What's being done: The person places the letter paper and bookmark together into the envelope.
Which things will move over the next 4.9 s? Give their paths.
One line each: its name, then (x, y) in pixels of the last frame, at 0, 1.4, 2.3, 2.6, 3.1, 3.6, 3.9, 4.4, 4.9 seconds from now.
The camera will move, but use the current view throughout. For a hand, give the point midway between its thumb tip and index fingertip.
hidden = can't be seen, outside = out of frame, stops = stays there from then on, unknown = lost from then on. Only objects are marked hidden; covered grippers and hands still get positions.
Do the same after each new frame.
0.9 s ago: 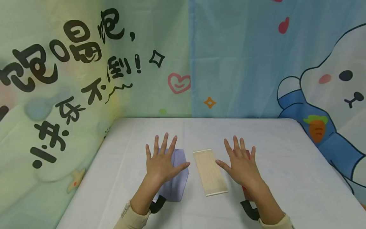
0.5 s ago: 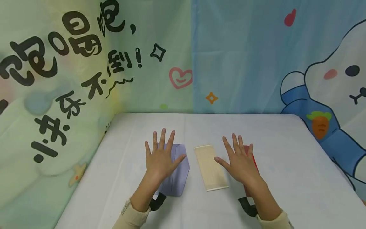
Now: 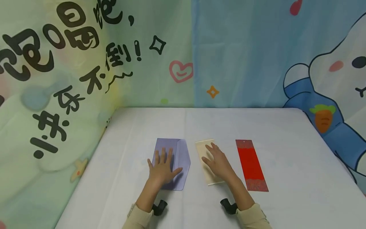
purple envelope: (172, 163) (181, 163) (183, 162) (182, 162) (183, 164) (186, 161) stops
cream folded letter paper: (209, 162) (226, 160) stops
right hand: (211, 151) (199, 159) (202, 161) (202, 161) (199, 162) (201, 158) (202, 156) stops

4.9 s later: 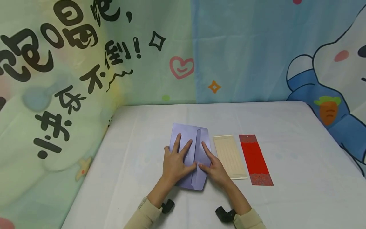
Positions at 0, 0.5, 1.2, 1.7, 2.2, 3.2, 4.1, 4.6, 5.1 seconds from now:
purple envelope: (190, 156) (186, 155) (182, 153) (183, 154) (183, 154) (185, 150) stops
cream folded letter paper: (230, 156) (230, 156) (227, 157) (226, 155) (230, 154) (205, 150) (200, 153) stops
left hand: (201, 150) (195, 148) (192, 147) (193, 147) (193, 147) (196, 143) stops
right hand: (206, 152) (219, 149) (233, 154) (233, 152) (239, 148) (217, 150) (210, 154) stops

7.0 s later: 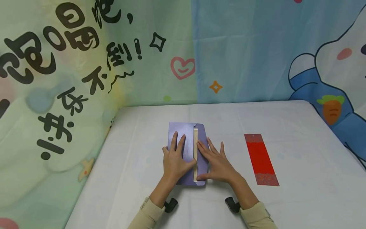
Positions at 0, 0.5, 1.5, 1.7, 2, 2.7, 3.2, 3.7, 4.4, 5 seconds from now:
purple envelope: (188, 154) (189, 154) (191, 155) (191, 155) (185, 154) (182, 153) (182, 153) (182, 154) (181, 154) (186, 153)
red bookmark: (261, 159) (261, 159) (261, 159) (261, 159) (261, 159) (260, 159) (260, 159) (258, 157) (257, 160) (211, 153)
left hand: (196, 146) (198, 146) (200, 147) (199, 147) (193, 146) (190, 144) (190, 145) (190, 145) (189, 145) (195, 144)
right hand: (204, 159) (204, 157) (204, 156) (204, 156) (215, 153) (259, 149) (260, 151) (260, 150) (263, 146) (223, 144)

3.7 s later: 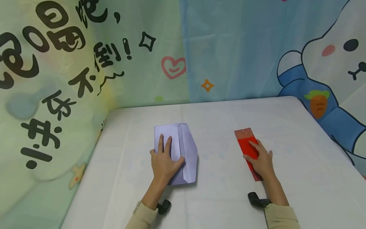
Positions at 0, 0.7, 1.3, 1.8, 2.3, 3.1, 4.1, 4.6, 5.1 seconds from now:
red bookmark: (251, 154) (250, 157) (204, 152) (199, 154) (195, 154) (193, 155) (191, 155) stops
right hand: (253, 147) (255, 143) (217, 143) (210, 146) (207, 147) (203, 152) (197, 155) stops

